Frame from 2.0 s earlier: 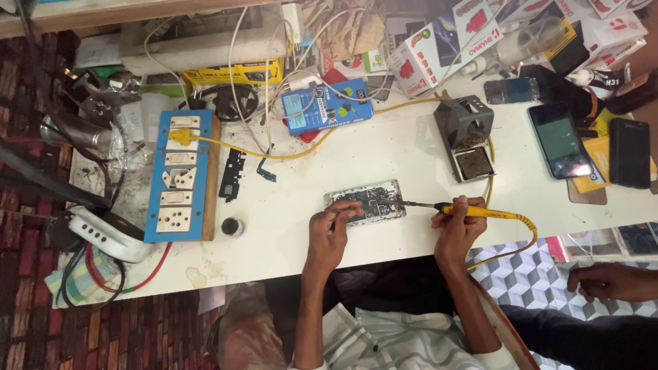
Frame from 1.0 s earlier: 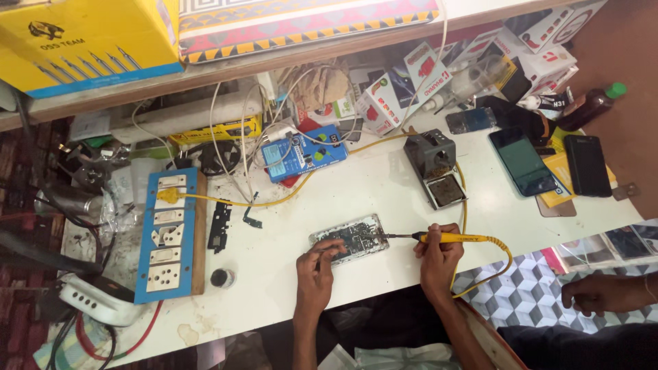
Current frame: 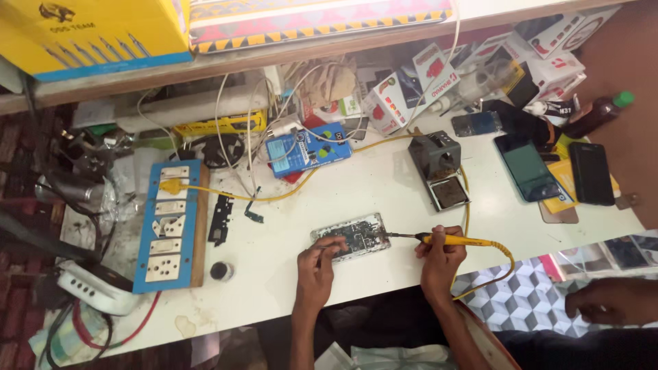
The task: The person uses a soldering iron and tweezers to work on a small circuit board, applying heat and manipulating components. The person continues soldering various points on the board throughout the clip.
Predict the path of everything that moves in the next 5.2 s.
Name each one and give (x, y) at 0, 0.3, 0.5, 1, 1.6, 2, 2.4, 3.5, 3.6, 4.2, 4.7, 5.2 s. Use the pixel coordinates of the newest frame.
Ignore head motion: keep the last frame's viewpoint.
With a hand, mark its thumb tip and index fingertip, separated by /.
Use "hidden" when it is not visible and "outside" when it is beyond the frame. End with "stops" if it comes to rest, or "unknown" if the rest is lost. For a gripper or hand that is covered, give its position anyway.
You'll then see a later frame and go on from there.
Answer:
right hand: (439, 225)/(435, 235) (439, 226)/(435, 235) (442, 227)/(438, 236) (438, 222)/(434, 233) (439, 225)/(435, 236) (437, 225)/(433, 235) (435, 227)/(433, 238) (444, 233)/(443, 245) (445, 236)/(444, 245) (447, 232)/(444, 240) (453, 231)/(450, 241) (446, 232)/(443, 241)

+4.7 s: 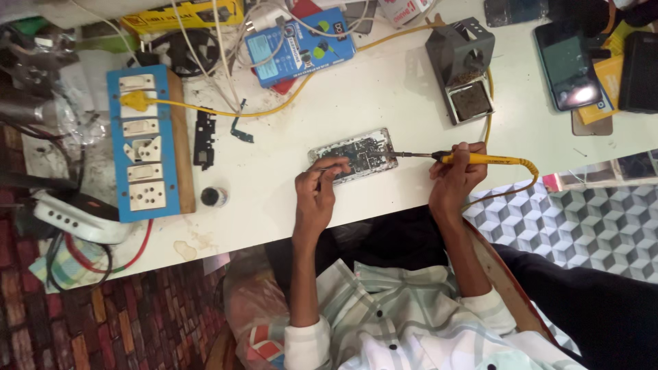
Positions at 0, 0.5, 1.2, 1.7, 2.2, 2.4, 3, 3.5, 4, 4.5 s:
yellow soldering iron: (454, 157) (449, 156) (448, 158) (447, 145) (436, 157) stops
left hand: (332, 168)/(344, 164) (332, 168)/(344, 164) (330, 167)/(341, 162) (323, 154)/(336, 152) (321, 183)/(333, 182) (324, 170)/(335, 168) stops
right hand: (464, 143)/(459, 153) (457, 144)/(452, 154) (454, 145)/(450, 154) (452, 134)/(451, 145) (443, 162)/(438, 173) (445, 146)/(443, 156) stops

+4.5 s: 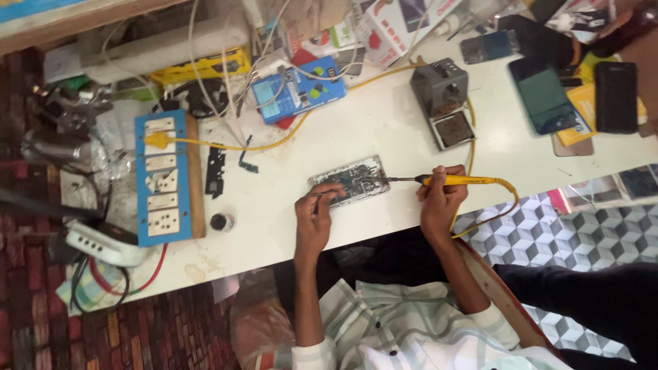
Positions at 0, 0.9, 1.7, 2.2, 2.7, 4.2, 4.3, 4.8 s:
thin metal tweezers: (321, 194) (295, 195) hidden hidden hidden (319, 187) (318, 185) (329, 186)
left hand: (328, 193)/(339, 189) (307, 184)/(319, 181) (144, 281)/(164, 246) (137, 306)/(146, 276) (141, 333)/(139, 311) (313, 181)/(326, 177) (314, 177)/(329, 175) (332, 181)/(340, 187)

